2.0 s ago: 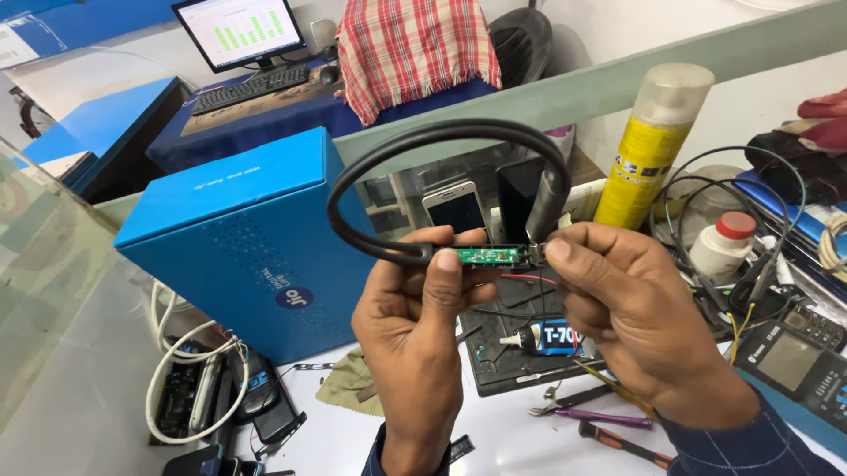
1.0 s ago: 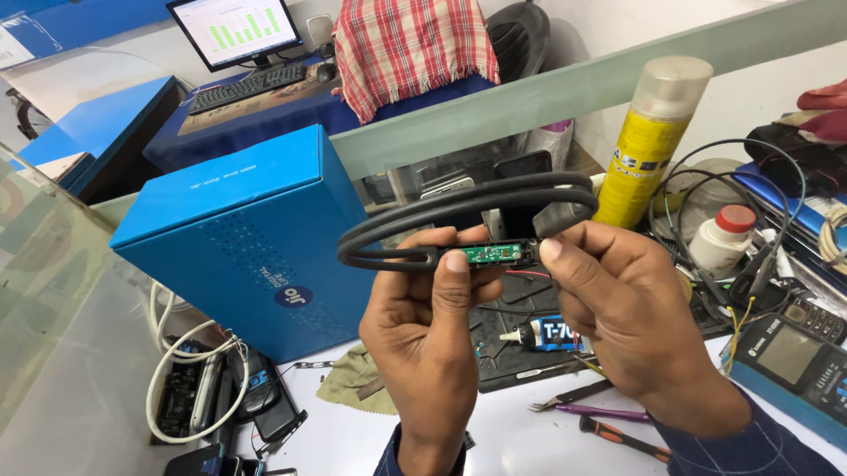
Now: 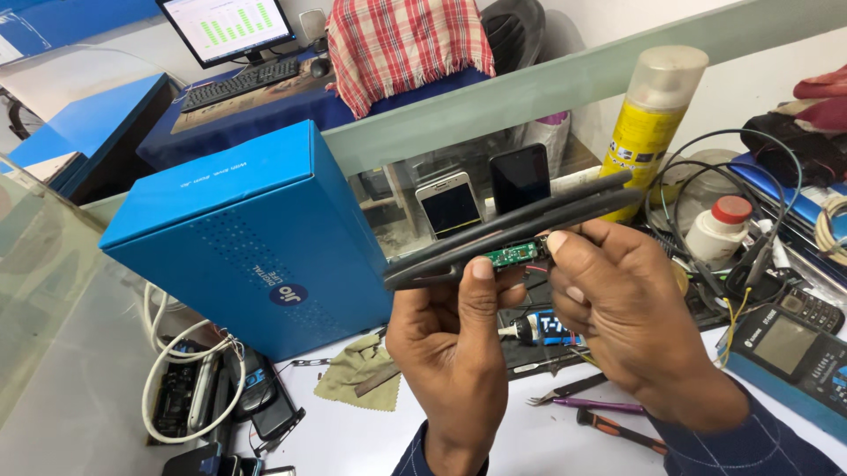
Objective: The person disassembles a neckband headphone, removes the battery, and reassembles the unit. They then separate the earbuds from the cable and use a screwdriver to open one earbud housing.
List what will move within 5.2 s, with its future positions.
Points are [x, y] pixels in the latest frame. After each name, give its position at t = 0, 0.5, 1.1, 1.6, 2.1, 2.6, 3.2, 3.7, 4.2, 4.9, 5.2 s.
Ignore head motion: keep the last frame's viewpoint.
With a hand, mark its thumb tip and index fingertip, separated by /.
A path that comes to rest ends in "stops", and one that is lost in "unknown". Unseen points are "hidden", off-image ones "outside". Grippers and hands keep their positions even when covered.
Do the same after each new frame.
black neckband headphone: [498, 255] [487, 250] [481, 254] [476, 252] [477, 255] [478, 254] [492, 248] [488, 231] stops
left hand: [480, 265]/[477, 248] [464, 257]/[460, 233] [481, 255]/[467, 238] [481, 249]/[460, 232] [481, 249]/[456, 234] [476, 245]/[457, 238] [477, 239]/[458, 230] [472, 227]/[452, 216] [477, 224]/[458, 213] stops
right hand: [557, 242]/[543, 248] [555, 236]/[546, 248] [538, 237]/[538, 256] [543, 241]/[534, 250] [540, 242]/[549, 256] [534, 241]/[539, 258] [564, 219]/[541, 246] [551, 375]/[543, 349] [492, 430]/[492, 430] [500, 418]/[492, 393] [498, 412]/[496, 395]

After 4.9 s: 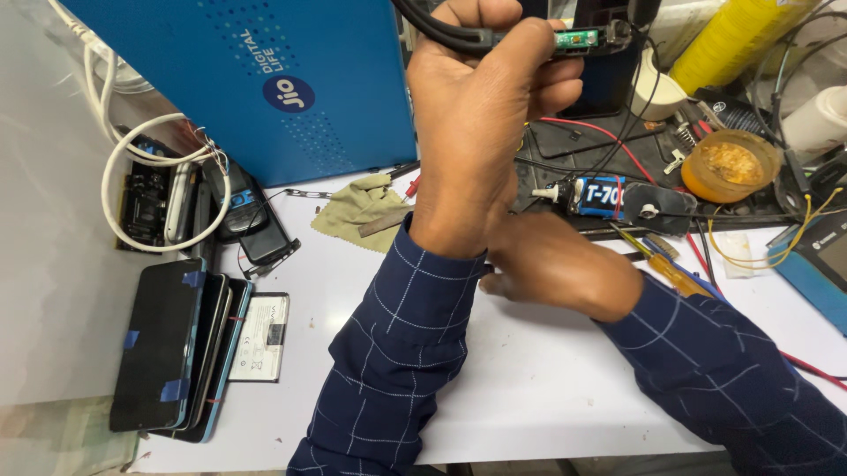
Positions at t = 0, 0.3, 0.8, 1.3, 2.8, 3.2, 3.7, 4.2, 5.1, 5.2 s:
black neckband headphone: [560, 41] [561, 40] [562, 37] [563, 38] [554, 36] [556, 30] [559, 26] [561, 38] [610, 86] [611, 88]
black plastic button cover: hidden hidden hidden hidden hidden hidden hidden [624, 175] [699, 33] [694, 35]
left hand: [541, 26]/[514, 6] [543, 27]/[521, 11] [545, 25]/[533, 18] [544, 25]/[519, 4] [531, 22]/[502, 1] [536, 17]/outside [537, 13]/outside [539, 20]/[513, 7] [621, 88]/[606, 64] [620, 92]/[609, 62]
right hand: [489, 286]/[485, 262] [488, 280]/[488, 265] [489, 286]/[482, 266] [501, 256]/[512, 252] [512, 249]/[513, 245] [501, 262]/[507, 255] [496, 264]/[506, 271] [646, 190]/[629, 174] [718, 74]/[721, 44] [714, 80]/[716, 50]

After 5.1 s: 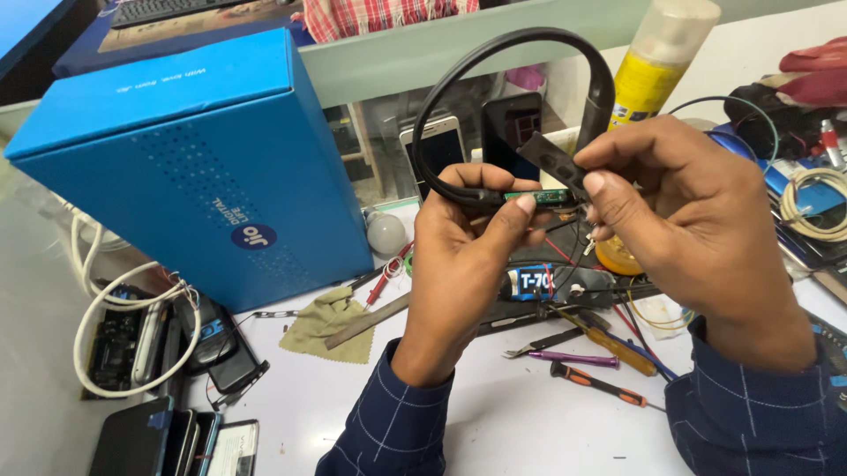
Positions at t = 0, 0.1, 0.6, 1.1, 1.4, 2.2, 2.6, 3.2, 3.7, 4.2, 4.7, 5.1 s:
black neckband headphone: [516, 197] [517, 198] [514, 203] [512, 203] [511, 204] [498, 207] [502, 206] [503, 203] stops
black plastic button cover: [556, 164] [553, 165] [550, 188] [556, 196] [561, 202] [562, 215] [563, 223] [575, 221] [573, 220] [564, 254] [580, 220] [592, 219]
left hand: [524, 199]/[509, 181] [524, 202]/[512, 179] [526, 204]/[516, 171] [528, 204]/[517, 171] [528, 205]/[514, 173] [524, 209]/[513, 175] [524, 208]/[510, 173] [518, 205]/[505, 173] [504, 203]/[490, 175] [492, 194]/[476, 171] [494, 194]/[477, 170] [495, 196]/[478, 180]
right hand: [590, 183]/[587, 162] [590, 187]/[585, 166] [594, 201]/[578, 180] [613, 204]/[585, 188] [620, 206]/[588, 194] [631, 218]/[599, 203] [628, 246]/[599, 213] [631, 237]/[603, 208] [620, 227]/[589, 203] [608, 240]/[579, 223] [619, 222]/[606, 192] [617, 216]/[619, 191]

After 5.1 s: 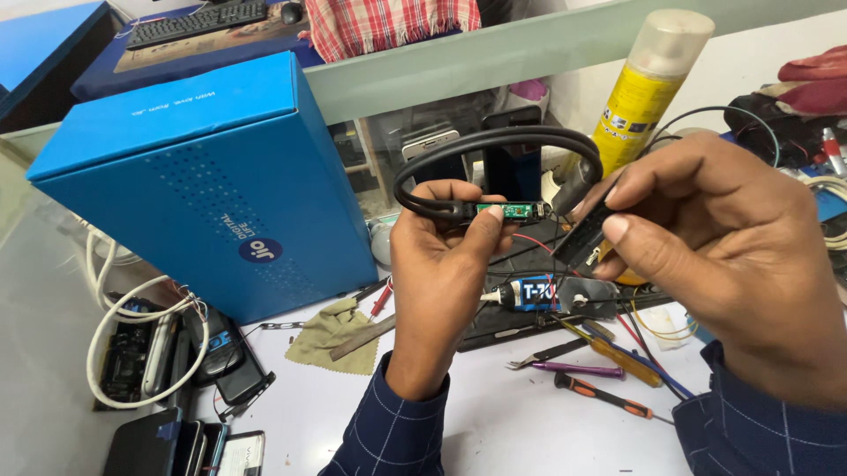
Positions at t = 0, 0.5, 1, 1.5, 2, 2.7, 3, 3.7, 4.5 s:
black neckband headphone: [503, 210] [512, 207] [505, 201] [502, 198] [503, 198] [513, 205] [520, 207] [541, 210] [571, 203]
black plastic button cover: [589, 230] [619, 188] [652, 195] [633, 200] [602, 203] [617, 168] [614, 173] [603, 171] [617, 175]
left hand: [493, 207]/[477, 191] [518, 211]/[498, 187] [509, 205]/[493, 181] [504, 201]/[489, 180] [507, 202]/[490, 180] [517, 212]/[502, 187] [527, 213]/[512, 189] [561, 216]/[541, 193] [587, 206]/[565, 184]
right hand: [614, 227]/[616, 203] [619, 187]/[670, 131] [658, 194]/[654, 132] [665, 187]/[658, 137] [638, 202]/[629, 157] [621, 181]/[674, 119] [615, 189]/[635, 126] [611, 195]/[606, 129] [631, 183]/[618, 131]

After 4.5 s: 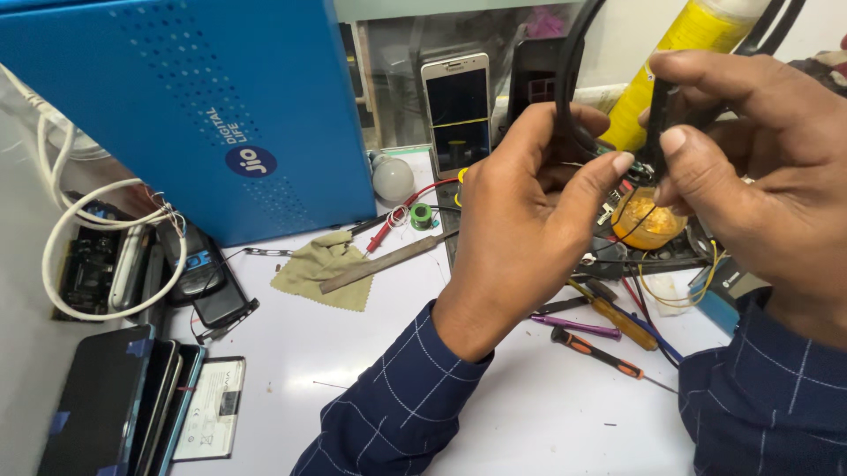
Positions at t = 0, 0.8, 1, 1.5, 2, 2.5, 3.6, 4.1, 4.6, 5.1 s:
black neckband headphone: [602, 151] [589, 142] [577, 137] [570, 140] [568, 143] [536, 140] [527, 135] [533, 133] stops
black plastic button cover: [656, 126] [615, 137] [604, 146] [594, 151] [594, 154] [566, 152] [567, 149] [579, 150] stops
left hand: [621, 155]/[600, 128] [607, 157]/[593, 126] [601, 158]/[591, 124] [587, 163]/[585, 121] [581, 165]/[584, 130] [517, 123]/[535, 122] [508, 130]/[526, 119] [509, 131]/[534, 99] [514, 125]/[529, 99] [509, 124]/[526, 93]
right hand: [671, 136]/[670, 73] [635, 164]/[634, 126] [623, 172]/[624, 133] [613, 179]/[609, 144] [610, 181]/[605, 144] [568, 196]/[567, 129] [558, 179]/[579, 135] [568, 179]/[614, 146] [566, 181]/[604, 135] [582, 184]/[602, 123]

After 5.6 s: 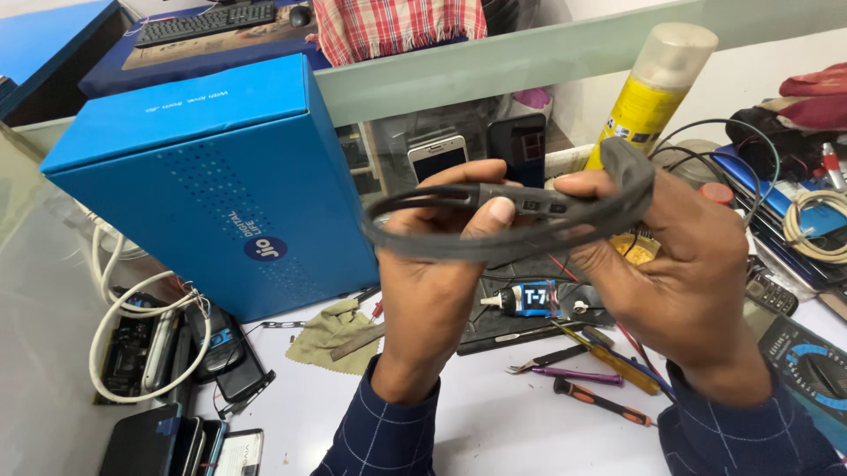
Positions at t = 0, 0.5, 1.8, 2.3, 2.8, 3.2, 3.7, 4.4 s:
black neckband headphone: [510, 201] [523, 211] [556, 229] [558, 215] hidden hidden hidden [475, 365]
black plastic button cover: [537, 204] [556, 211] [603, 238] [597, 226] hidden hidden hidden [497, 369]
left hand: [503, 207]/[501, 166] [518, 225]/[514, 195] [525, 210]/[546, 223] [527, 198]/[542, 214] [405, 286]/[420, 283] [359, 287]/[380, 282] [397, 304]/[410, 295] [474, 370]/[470, 348]
right hand: [557, 231]/[572, 182] [575, 223]/[581, 191] [670, 253]/[624, 222] [629, 230]/[589, 205] [550, 272]/[524, 253] [543, 291]/[522, 278] [548, 294]/[532, 287] [509, 386]/[503, 357]

